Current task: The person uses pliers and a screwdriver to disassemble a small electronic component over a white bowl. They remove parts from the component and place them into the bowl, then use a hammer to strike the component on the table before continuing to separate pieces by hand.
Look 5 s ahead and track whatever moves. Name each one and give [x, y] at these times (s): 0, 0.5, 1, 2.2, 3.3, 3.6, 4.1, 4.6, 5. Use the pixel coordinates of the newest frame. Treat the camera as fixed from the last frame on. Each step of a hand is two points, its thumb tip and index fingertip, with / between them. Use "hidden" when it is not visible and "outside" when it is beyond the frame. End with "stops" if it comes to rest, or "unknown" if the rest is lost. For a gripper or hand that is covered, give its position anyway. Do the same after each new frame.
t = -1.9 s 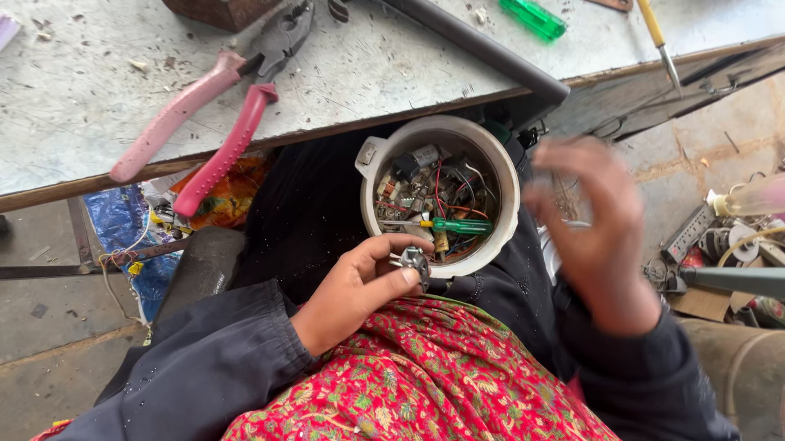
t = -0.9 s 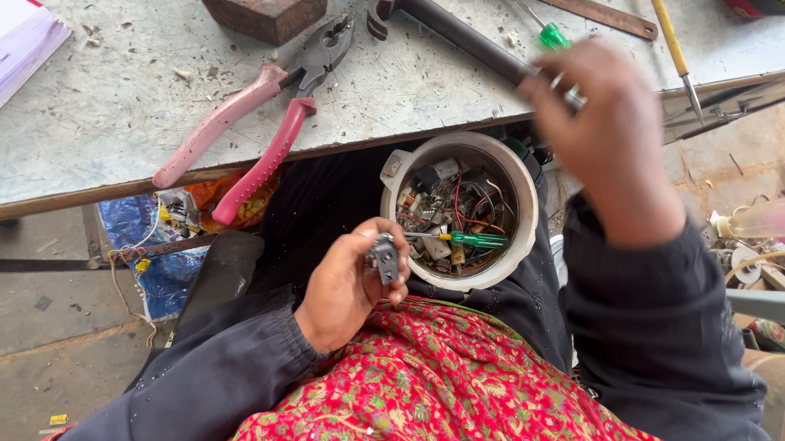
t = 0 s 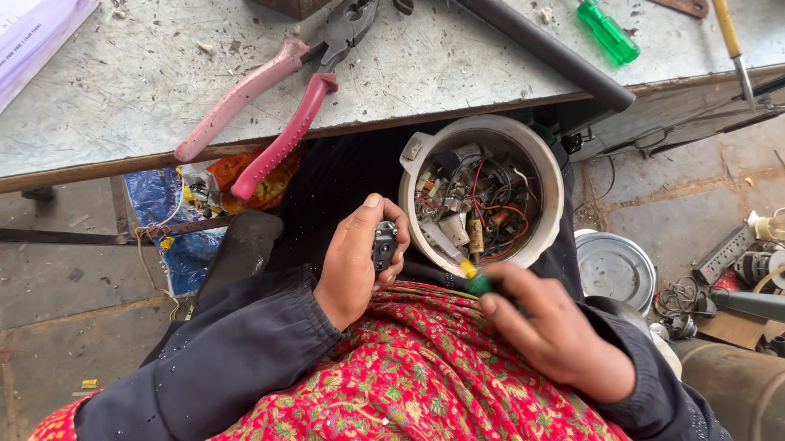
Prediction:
small black and metal electronic component: [384, 246] [393, 249] [401, 239] hidden hidden hidden [406, 238] [433, 274] [432, 279]
green screwdriver with yellow collar: [475, 278] [452, 298] [460, 302] [458, 290] [468, 294] [458, 283] [483, 278] [517, 305] [518, 302]
left hand: [371, 199]/[396, 239] [382, 208]/[410, 239] [395, 218]/[405, 226] [388, 221]/[401, 231] [393, 234]/[401, 241] [381, 221]/[395, 232] [408, 250]/[419, 231] [446, 302]/[451, 260] [446, 307]/[456, 260]
right hand: [487, 301]/[480, 283] [469, 312]/[455, 315] [483, 309]/[447, 308] [467, 308]/[460, 269] [465, 307]/[466, 282] [454, 300]/[460, 266] [471, 295]/[471, 261] [516, 326]/[494, 296] [521, 323]/[513, 291]

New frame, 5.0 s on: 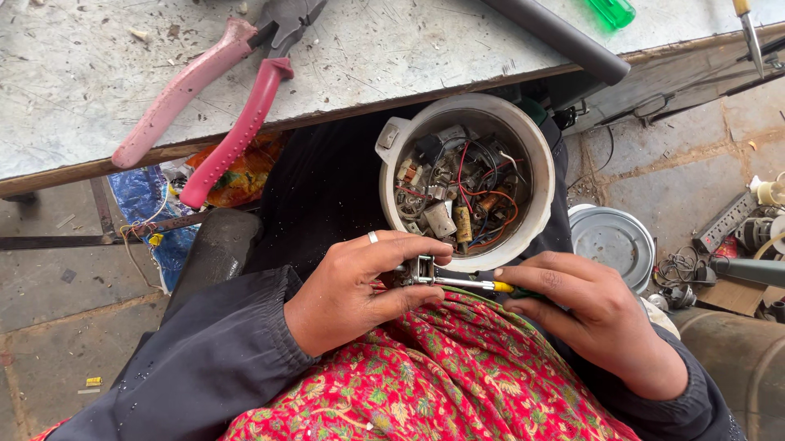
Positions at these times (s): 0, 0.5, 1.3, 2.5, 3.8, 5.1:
small black and metal electronic component: [420, 271] [423, 278] [413, 252] [425, 263] [425, 260] [425, 268]
green screwdriver with yellow collar: [512, 289] [496, 311] [519, 282] [491, 259] [508, 294] [506, 286]
left hand: [435, 299]/[444, 249] [433, 304]/[448, 258] [418, 273]/[434, 242] [431, 287]/[442, 247] [422, 278]/[435, 242] [429, 292]/[436, 247]
right hand: [516, 310]/[507, 278] [507, 308]/[486, 321] [505, 300]/[505, 265] [485, 273]/[488, 244] [524, 299]/[492, 288] [501, 307]/[484, 268]

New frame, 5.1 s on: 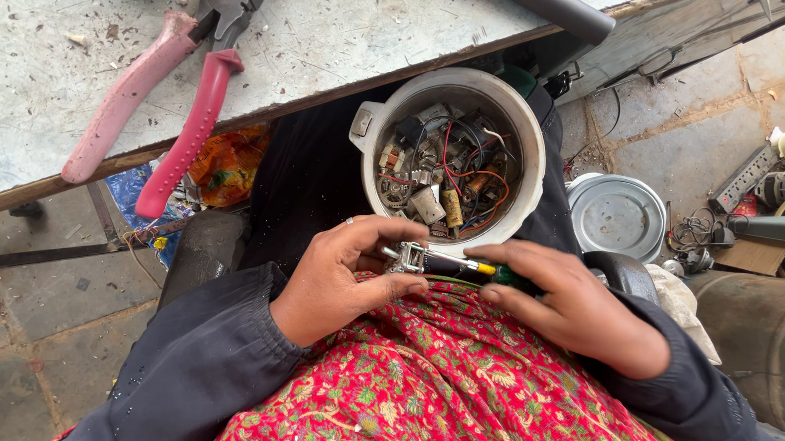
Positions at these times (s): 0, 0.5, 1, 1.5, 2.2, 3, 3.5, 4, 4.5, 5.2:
small black and metal electronic component: [410, 258] [409, 263] [408, 258] [416, 267] [415, 261] [441, 277] [437, 286] [436, 288] [435, 294] [449, 274]
green screwdriver with yellow collar: [497, 272] [478, 269] [476, 260] [494, 284] [501, 259] [497, 299] [475, 320] [484, 288] [484, 276] [501, 270]
left hand: [415, 283]/[420, 236] [415, 291]/[422, 247] [416, 287]/[419, 249] [420, 294]/[427, 252] [419, 287]/[427, 252] [434, 300]/[449, 260] [438, 308]/[449, 282] [442, 315]/[423, 285] [439, 321]/[419, 299] [440, 295]/[445, 270]
right hand: [494, 294]/[473, 254] [491, 291]/[475, 250] [491, 278]/[478, 245] [503, 307]/[478, 267] [515, 273]/[492, 246] [458, 313]/[469, 271] [459, 328]/[458, 291] [462, 300]/[463, 277] [465, 289]/[459, 276] [478, 285]/[474, 261]

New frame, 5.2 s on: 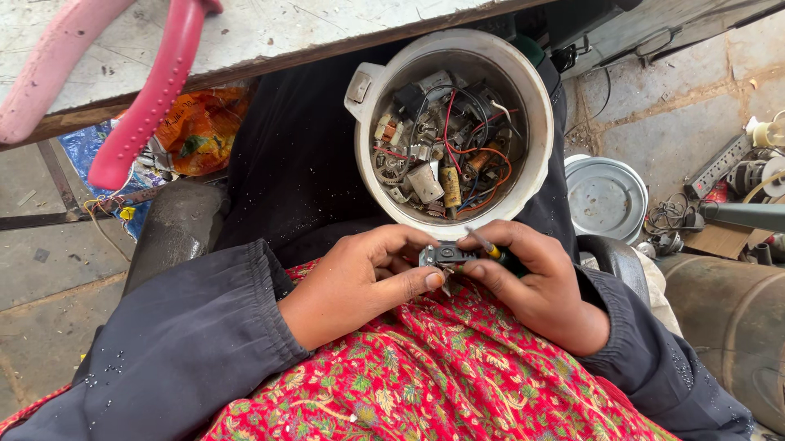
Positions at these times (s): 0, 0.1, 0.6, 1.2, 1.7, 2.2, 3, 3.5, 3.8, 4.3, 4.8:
small black and metal electronic component: [444, 257] [446, 256] [446, 254] [444, 253] [438, 257] [446, 262] [425, 260] [434, 266] [439, 253] [455, 259] [441, 244]
green screwdriver with yellow collar: [500, 255] [505, 251] [488, 284] [515, 281] [497, 257] [510, 249] [455, 161] stops
left hand: [435, 280]/[440, 253] [431, 279]/[436, 257] [431, 273]/[444, 258] [431, 277]/[441, 227] [433, 289]/[443, 231] [430, 289]/[441, 240] [429, 290]/[429, 238] [434, 296]/[432, 243] [426, 276]/[446, 233] [437, 299]/[439, 212] [428, 278]/[440, 215]
right hand: [474, 269]/[471, 244] [477, 266]/[479, 239] [457, 290]/[466, 248] [475, 305]/[500, 256] [466, 275]/[466, 246] [481, 264]/[478, 247] [465, 279]/[463, 219] [452, 282]/[455, 246] [450, 285]/[458, 238] [450, 286]/[448, 232] [459, 277]/[473, 220]

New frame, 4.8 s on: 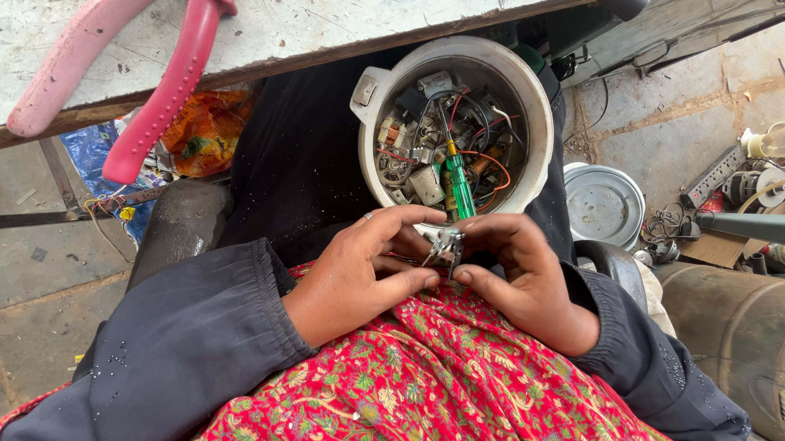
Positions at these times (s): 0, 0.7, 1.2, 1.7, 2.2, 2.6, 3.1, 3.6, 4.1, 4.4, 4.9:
small black and metal electronic component: [443, 245] [442, 256] [438, 257] [433, 262] [438, 276] [439, 278] [440, 268] outside outside outside outside
left hand: [430, 279]/[442, 217] [435, 284]/[433, 236] [429, 277]/[439, 240] [434, 294]/[428, 242] [427, 297]/[439, 256] [431, 306]/[439, 259] [417, 278]/[438, 243] [365, 5]/outside outside outside outside
right hand: [460, 278]/[474, 222] [452, 285]/[448, 229] [465, 259]/[447, 234] [449, 286]/[444, 239] [466, 300]/[448, 260] [469, 308]/[451, 259] [455, 290]/[454, 228] [556, 146]/[595, 66] outside outside [551, 60]/outside

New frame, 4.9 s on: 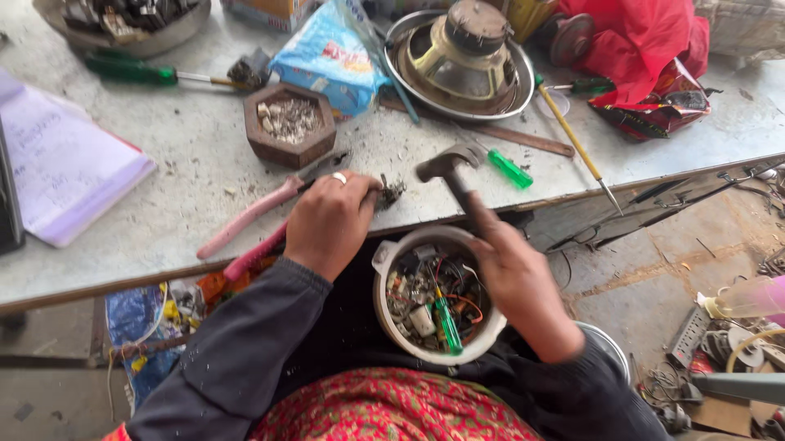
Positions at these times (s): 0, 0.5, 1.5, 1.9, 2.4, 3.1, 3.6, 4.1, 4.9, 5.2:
small black and metal electronic component: [389, 192] [393, 188] [437, 264] [539, 284] [528, 247] [524, 250] [523, 250] [532, 253] [539, 255] [521, 248]
dark claw hammer: [466, 202] [543, 184] [463, 180] stops
left hand: [377, 194]/[374, 187] [379, 191]/[376, 185] [421, 264]/[418, 259] [425, 296]/[427, 280] [377, 323]/[381, 306] [371, 318]/[374, 305] [371, 321]/[376, 308] [368, 316]/[374, 304] [370, 323]/[374, 310] [371, 324]/[374, 312]
right hand: [476, 243]/[482, 193] [525, 232]/[544, 180] [448, 289]/[448, 241] [543, 294]/[546, 265] [539, 239]/[539, 232] [535, 248]/[534, 250] [532, 242]/[541, 243] [549, 253]/[552, 253] [550, 254]/[549, 247] [538, 245]/[542, 244]

